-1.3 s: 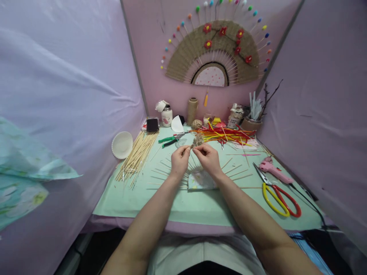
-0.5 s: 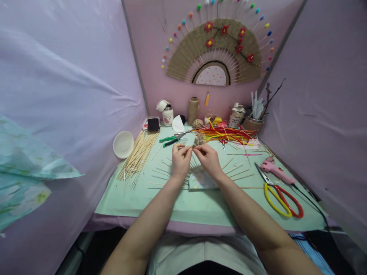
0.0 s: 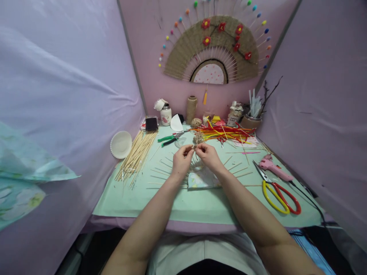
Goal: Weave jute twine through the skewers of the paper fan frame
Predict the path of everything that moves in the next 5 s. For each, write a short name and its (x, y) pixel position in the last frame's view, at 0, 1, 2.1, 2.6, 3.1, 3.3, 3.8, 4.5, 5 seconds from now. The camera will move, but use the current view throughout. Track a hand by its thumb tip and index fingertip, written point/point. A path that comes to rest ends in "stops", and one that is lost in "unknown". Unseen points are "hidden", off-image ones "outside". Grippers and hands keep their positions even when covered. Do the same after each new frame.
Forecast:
loose bundle of jute twine: (193, 154) (188, 160) (189, 160) (189, 161) (190, 162) (192, 162) (191, 170) (190, 169) (191, 163)
left hand: (193, 150)/(194, 146) (191, 150)/(193, 153) (193, 148)/(192, 150) (190, 150)/(192, 151) (194, 151)/(196, 154) (195, 153)/(197, 155) (197, 161)/(198, 160) (194, 155)/(195, 160) (194, 152)/(193, 154)
right hand: (195, 149)/(196, 152) (194, 150)/(193, 153) (192, 148)/(194, 152) (192, 153)/(195, 155) (193, 153)/(195, 157) (194, 155)/(195, 158) (199, 162)/(198, 165) (195, 150)/(193, 146) (193, 152)/(195, 155)

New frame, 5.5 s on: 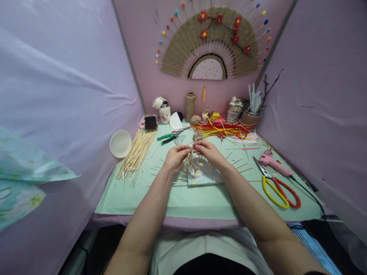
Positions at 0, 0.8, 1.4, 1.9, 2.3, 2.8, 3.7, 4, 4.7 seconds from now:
loose bundle of jute twine: (190, 158) (192, 156) (192, 158) (192, 153) (191, 154) (191, 156) (188, 164) (188, 162) (187, 166)
left hand: (193, 150)/(190, 148) (193, 149)/(189, 148) (196, 151)/(192, 150) (193, 146)/(189, 147) (189, 147)/(188, 147) (190, 147)/(187, 147) (193, 149)/(189, 149) (193, 148)/(187, 148) (198, 155)/(194, 153)
right hand: (193, 146)/(193, 147) (194, 146)/(195, 149) (195, 152)/(196, 154) (192, 147)/(194, 151) (196, 149)/(197, 150) (196, 146)/(198, 149) (196, 152)/(198, 154) (197, 150)/(198, 152) (193, 151)/(194, 153)

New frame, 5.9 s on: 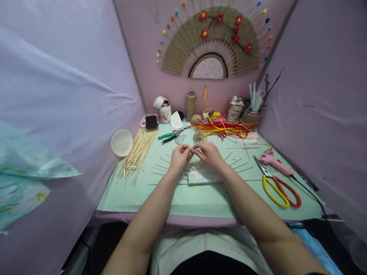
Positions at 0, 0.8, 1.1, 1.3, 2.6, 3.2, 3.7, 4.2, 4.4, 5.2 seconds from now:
loose bundle of jute twine: (189, 160) (192, 156) (192, 157) (192, 155) (200, 153) (192, 154) (197, 156) (194, 156) stops
left hand: (192, 147)/(190, 148) (192, 150)/(193, 146) (193, 151)/(196, 151) (191, 150)/(193, 151) (196, 153)/(198, 156) (190, 144)/(189, 147) (197, 148)/(194, 152) (190, 143)/(188, 146) (189, 142)/(187, 146) (194, 145)/(190, 140)
right hand: (193, 149)/(193, 150) (194, 149)/(195, 151) (194, 150)/(196, 153) (194, 149)/(193, 149) (202, 140)/(205, 140) (198, 146)/(201, 148) (204, 138)/(210, 144) (200, 138)/(203, 144) (201, 139)/(205, 145) (199, 140)/(201, 146)

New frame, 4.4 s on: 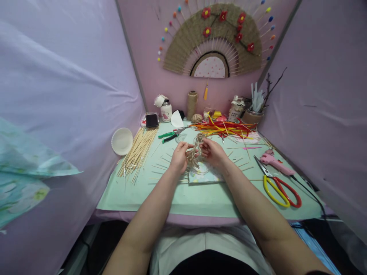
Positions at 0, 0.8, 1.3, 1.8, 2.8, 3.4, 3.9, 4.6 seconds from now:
left hand: (191, 141)/(188, 145) (195, 144)/(191, 140) (192, 144)/(193, 144) (191, 141)/(187, 145) (201, 151)/(193, 149) (200, 150)/(194, 149) (198, 149)/(193, 149) (197, 146)/(193, 144)
right hand: (202, 138)/(206, 145) (200, 140)/(202, 145) (198, 143)/(198, 145) (192, 148)/(198, 153) (201, 142)/(204, 146) (201, 141)/(204, 145) (201, 142)/(204, 145) (206, 137)/(206, 142)

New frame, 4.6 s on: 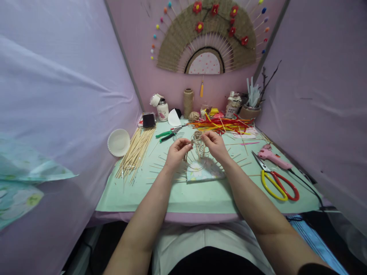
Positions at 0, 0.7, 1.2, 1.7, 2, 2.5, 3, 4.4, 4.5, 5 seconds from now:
loose bundle of jute twine: (193, 150) (192, 153) (193, 153) (193, 152) (194, 151) (193, 150) (194, 150) (198, 151) (199, 152) (200, 154)
left hand: (193, 145)/(189, 142) (192, 148)/(194, 146) (193, 149)/(195, 149) (193, 148)/(196, 147) (192, 148)/(195, 149) (194, 148)/(191, 143) (193, 145)/(191, 152) (193, 149)/(195, 160) (194, 147)/(197, 159) (200, 151)/(198, 159)
right hand: (202, 135)/(202, 140) (195, 144)/(195, 146) (194, 144)/(196, 148) (194, 143)/(195, 147) (193, 143)/(194, 147) (194, 141)/(195, 144) (192, 141)/(194, 144) (207, 135)/(208, 136) (203, 139)/(201, 137) (198, 143)/(198, 141)

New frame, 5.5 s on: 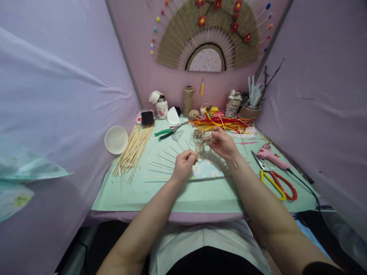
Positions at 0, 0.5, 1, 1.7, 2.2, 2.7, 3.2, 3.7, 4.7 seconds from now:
loose bundle of jute twine: (202, 147) (199, 154) (197, 156) (195, 156) (194, 155) (194, 156) (195, 156) (192, 150) (189, 152)
left hand: (195, 153)/(195, 160) (203, 157)/(201, 152) (200, 156)/(199, 157) (194, 147)/(190, 144) (194, 147)/(190, 143) (193, 147)/(192, 148) (193, 149)/(190, 157) (182, 144)/(185, 146) (191, 146)/(187, 144)
right hand: (208, 135)/(212, 133) (201, 145)/(201, 141) (198, 144)/(200, 141) (201, 138)/(201, 139) (198, 141)/(198, 142) (195, 146)/(196, 147) (193, 147)/(195, 150) (196, 142)/(199, 146) (195, 144)/(194, 147)

